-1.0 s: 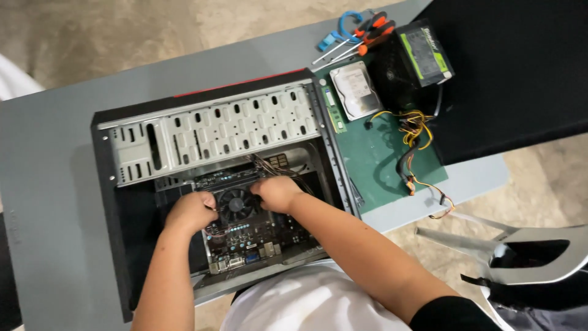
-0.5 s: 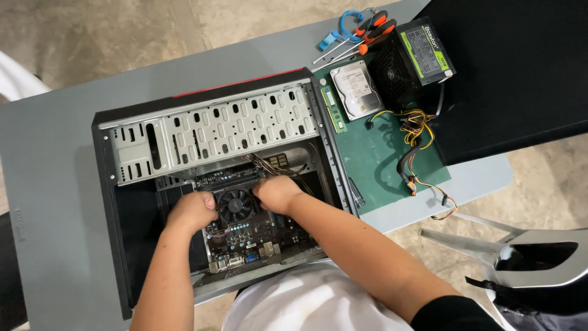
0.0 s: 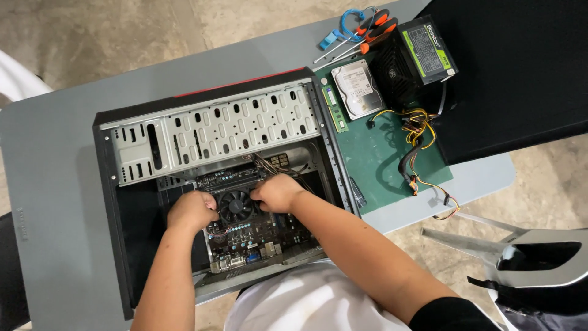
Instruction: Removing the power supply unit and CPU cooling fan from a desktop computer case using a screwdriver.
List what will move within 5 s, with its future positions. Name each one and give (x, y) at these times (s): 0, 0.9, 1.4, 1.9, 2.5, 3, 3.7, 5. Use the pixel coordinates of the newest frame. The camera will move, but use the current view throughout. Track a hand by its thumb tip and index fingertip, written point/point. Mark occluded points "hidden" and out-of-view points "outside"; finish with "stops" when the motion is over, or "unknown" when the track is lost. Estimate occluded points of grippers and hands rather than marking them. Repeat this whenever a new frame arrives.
black CPU cooling fan: (236, 205) (235, 205) (235, 205) (235, 206) (234, 206) (233, 210) (230, 208) (369, 144)
left hand: (217, 220)/(214, 215) (215, 219)/(214, 213) (215, 219)/(214, 212) (217, 220)/(214, 215) (213, 221)/(210, 215) (204, 224)/(208, 214) (202, 224)/(205, 219) (373, 142)/(353, 146)
right hand: (262, 207)/(261, 200) (263, 207)/(258, 195) (261, 209)/(258, 196) (262, 208)/(256, 195) (261, 206)/(256, 193) (264, 208)/(255, 195) (261, 207)/(254, 196) (388, 168)/(384, 153)

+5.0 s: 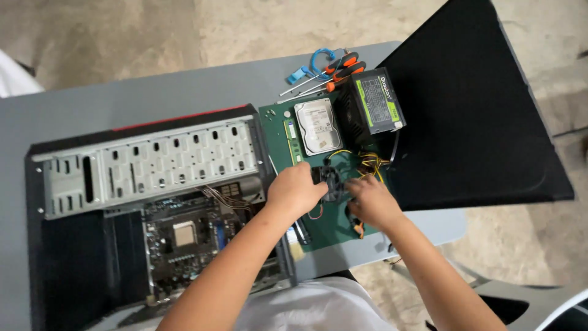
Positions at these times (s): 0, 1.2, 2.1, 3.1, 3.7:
black CPU cooling fan: (329, 183) (336, 173) (274, 150) (286, 148) (286, 146)
silver hard drive: (318, 127) (318, 127) (329, 126) stops
green RAM stick: (293, 143) (293, 143) (309, 145) stops
power supply unit with cables: (369, 107) (369, 107) (369, 107) (385, 115) (382, 113)
left hand: (325, 186)/(309, 186) (329, 176)/(319, 180) (276, 159)/(273, 167) (291, 159)/(288, 167) (293, 161)/(277, 171)
right hand: (349, 205)/(348, 191) (363, 211)/(365, 202) (313, 161)/(310, 141) (316, 166)/(313, 143) (316, 164)/(313, 137)

